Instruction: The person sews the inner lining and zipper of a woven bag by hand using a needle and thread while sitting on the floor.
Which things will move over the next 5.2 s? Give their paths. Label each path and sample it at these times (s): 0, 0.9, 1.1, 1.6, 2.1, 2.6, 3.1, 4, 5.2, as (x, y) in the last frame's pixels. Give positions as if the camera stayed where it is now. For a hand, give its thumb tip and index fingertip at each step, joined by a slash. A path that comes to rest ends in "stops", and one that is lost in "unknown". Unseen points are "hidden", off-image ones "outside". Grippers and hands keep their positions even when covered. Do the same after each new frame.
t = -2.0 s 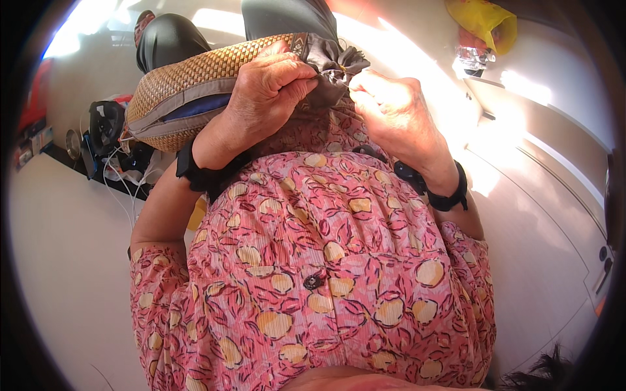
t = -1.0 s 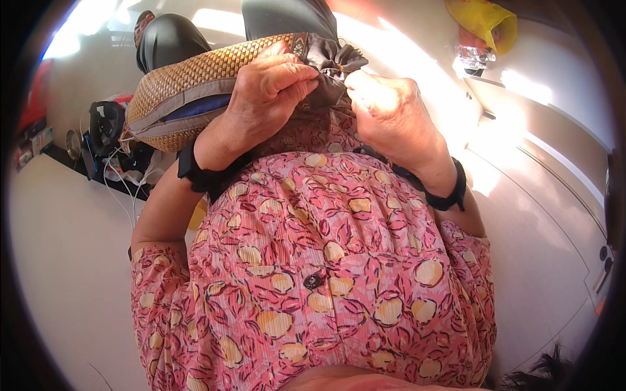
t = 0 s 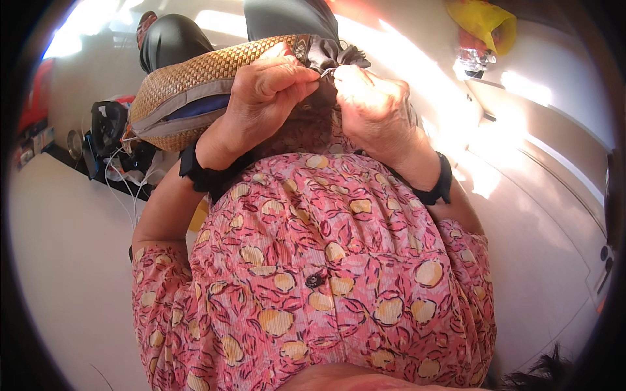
woven straw bag with dark lining and zipper: (234, 88) (233, 89) (234, 87) (235, 85) (233, 86) (231, 88) (229, 89) (220, 91) (231, 88)
left hand: (313, 86)/(318, 76) (310, 90)/(308, 81) (312, 88)/(309, 80) (313, 87)/(311, 81) (318, 87)/(315, 79) (320, 85)/(313, 79) (327, 87)/(321, 79) (324, 84)/(320, 77) (316, 87)/(316, 80)
right hand: (344, 96)/(343, 88) (357, 77)/(349, 76) (357, 78)/(350, 77) (359, 75)/(351, 77) (353, 74)/(343, 76) (355, 70)/(351, 68) (349, 72)/(346, 73) (337, 86)/(325, 79) unknown

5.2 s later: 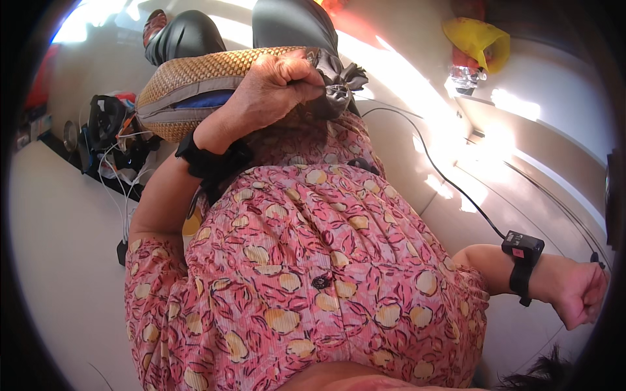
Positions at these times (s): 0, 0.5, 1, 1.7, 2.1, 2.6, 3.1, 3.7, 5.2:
sewing needle with thread: hidden hidden (330, 88) (339, 84) (339, 96) (357, 94) (339, 100) (342, 93) (332, 92)

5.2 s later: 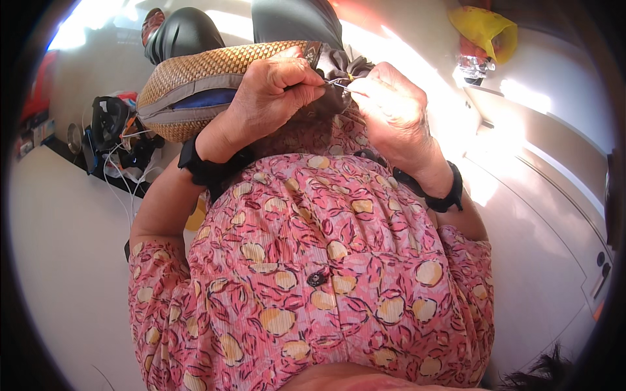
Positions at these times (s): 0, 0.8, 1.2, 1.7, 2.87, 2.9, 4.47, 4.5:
right hand: (366, 100)/(359, 99) (367, 83)/(360, 82) (365, 80)/(356, 82) (362, 78)/(351, 78) (334, 94)/(326, 81) (333, 95)/(324, 82) unknown

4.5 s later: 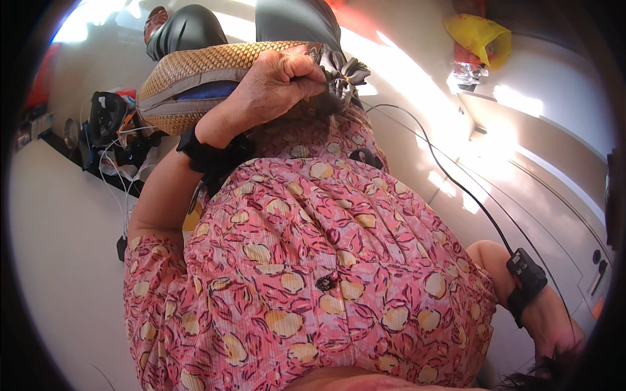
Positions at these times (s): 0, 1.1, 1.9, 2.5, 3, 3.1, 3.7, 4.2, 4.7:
sewing needle with thread: hidden (338, 79) (347, 81) (344, 83) (344, 83) (344, 84) (335, 78) (326, 70) (331, 73)

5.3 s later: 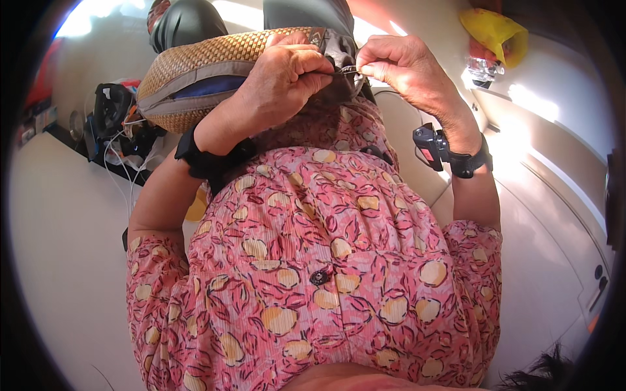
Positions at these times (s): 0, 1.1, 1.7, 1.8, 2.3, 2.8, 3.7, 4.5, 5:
woven straw bag with dark lining and zipper: (239, 77) (261, 74) (256, 71) (254, 71) (244, 69) (238, 67) (254, 71) stops
sewing needle with thread: (349, 71) (354, 77) (345, 78) (342, 75) hidden hidden hidden (365, 82) (373, 83)
left hand: (325, 80)/(324, 71) (329, 83)/(327, 79) (332, 81)/(330, 76) (331, 79)/(328, 73) (337, 76)/(331, 71) (349, 78)/(343, 74) (333, 77)/(330, 78) (333, 84)/(332, 77) (335, 84)/(334, 77)
right hand: (363, 70)/(363, 69) (371, 72)/(365, 74) (351, 75)/(350, 83) (349, 71)/(347, 80) (351, 83)/(339, 70) (338, 87)/(333, 80) unknown

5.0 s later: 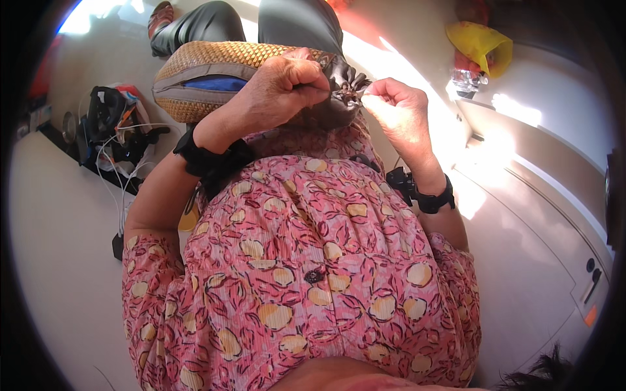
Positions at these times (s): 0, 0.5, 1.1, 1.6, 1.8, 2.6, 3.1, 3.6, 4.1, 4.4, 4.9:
sewing needle with thread: (358, 96) (349, 89) (358, 82) (360, 79) (364, 86) (352, 106) (420, 92) (357, 110) (374, 141) (364, 165) (363, 79)
left hand: (322, 97)/(321, 91) (321, 96)/(319, 91) (343, 98)/(335, 87) (341, 90)/(337, 88) (336, 87)/(333, 86) (328, 87)/(328, 84) (320, 83)/(335, 79) (323, 105)/(327, 93) (325, 101)/(325, 95) (318, 98)/(320, 91) (323, 102)/(322, 95)
right hand: (366, 99)/(368, 100) (353, 91)/(357, 91) (365, 79)/(359, 82) (370, 78)/(362, 77) (366, 84)/(367, 82) (358, 108)/(357, 106) (424, 77)/(423, 69) (363, 117)/(365, 115) (378, 149)/(382, 148) (367, 173)/(374, 170) (364, 76)/(360, 91)

